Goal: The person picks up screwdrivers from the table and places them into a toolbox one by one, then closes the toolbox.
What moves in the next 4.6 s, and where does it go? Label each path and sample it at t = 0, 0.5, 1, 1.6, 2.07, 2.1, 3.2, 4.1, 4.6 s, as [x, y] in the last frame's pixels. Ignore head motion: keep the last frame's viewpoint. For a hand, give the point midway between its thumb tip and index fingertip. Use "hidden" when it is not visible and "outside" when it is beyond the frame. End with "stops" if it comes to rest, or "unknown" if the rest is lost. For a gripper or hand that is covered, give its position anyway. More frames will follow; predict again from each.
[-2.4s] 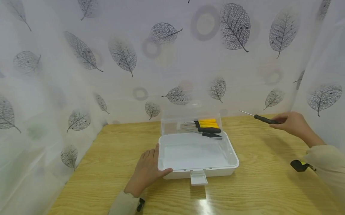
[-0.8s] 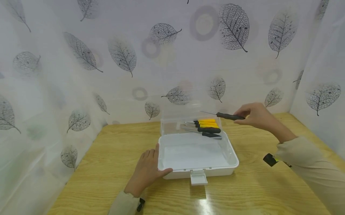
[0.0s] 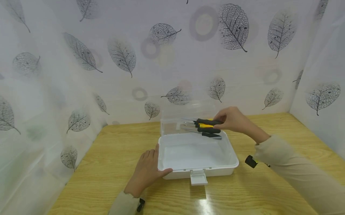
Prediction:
black-handled screwdriver: [204, 121] [196, 124] [191, 126] [186, 129] [186, 130] stops
left hand: [165, 158] [165, 157] [165, 157] [165, 158] [164, 157] [164, 157] [165, 158] [164, 156] [159, 127]
right hand: [214, 126] [206, 128] [199, 130] [194, 134] [193, 135] [193, 135] [191, 137] [202, 125] [224, 111]

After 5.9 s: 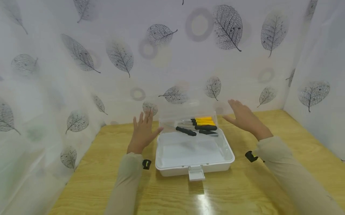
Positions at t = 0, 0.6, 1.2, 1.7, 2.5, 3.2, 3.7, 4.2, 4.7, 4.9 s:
white toolbox with clear lid: [192, 143] [192, 143] [192, 143] [192, 143] [193, 143] [192, 143] [193, 142] [192, 140] [192, 137] [192, 136]
left hand: [157, 119] [155, 120] [155, 120] [156, 122] [161, 128] [159, 127] [158, 125] [158, 123] [158, 119] [158, 118]
right hand: [226, 109] [220, 113] [217, 114] [213, 117] [213, 119] [214, 120] [215, 117] [216, 114] [218, 111] [218, 110]

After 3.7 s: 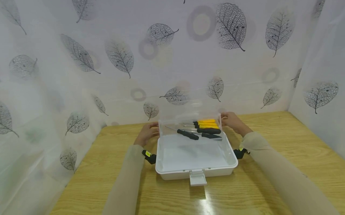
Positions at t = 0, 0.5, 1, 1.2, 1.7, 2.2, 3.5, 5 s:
white toolbox with clear lid: [194, 145] [194, 142] [194, 139] [194, 138] [194, 137] [194, 136] [194, 137] [195, 142]
left hand: [159, 126] [159, 124] [159, 121] [159, 120] [158, 118] [158, 117] [154, 116] [157, 130]
right hand: [217, 119] [219, 116] [220, 113] [220, 111] [220, 111] [220, 111] [224, 111] [229, 125]

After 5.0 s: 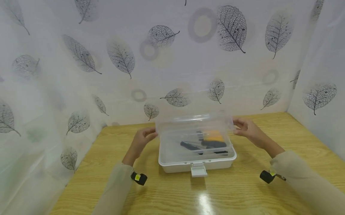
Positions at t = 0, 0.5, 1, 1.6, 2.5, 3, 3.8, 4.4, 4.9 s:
left hand: [158, 131] [160, 140] [163, 142] [163, 143] [162, 132] stops
right hand: [230, 126] [231, 136] [229, 141] [228, 143] [215, 153] [204, 170] [204, 164] [201, 159] [199, 155]

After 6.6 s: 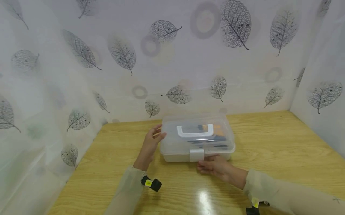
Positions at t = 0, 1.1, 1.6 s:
right hand: [198, 163] [200, 176] unknown

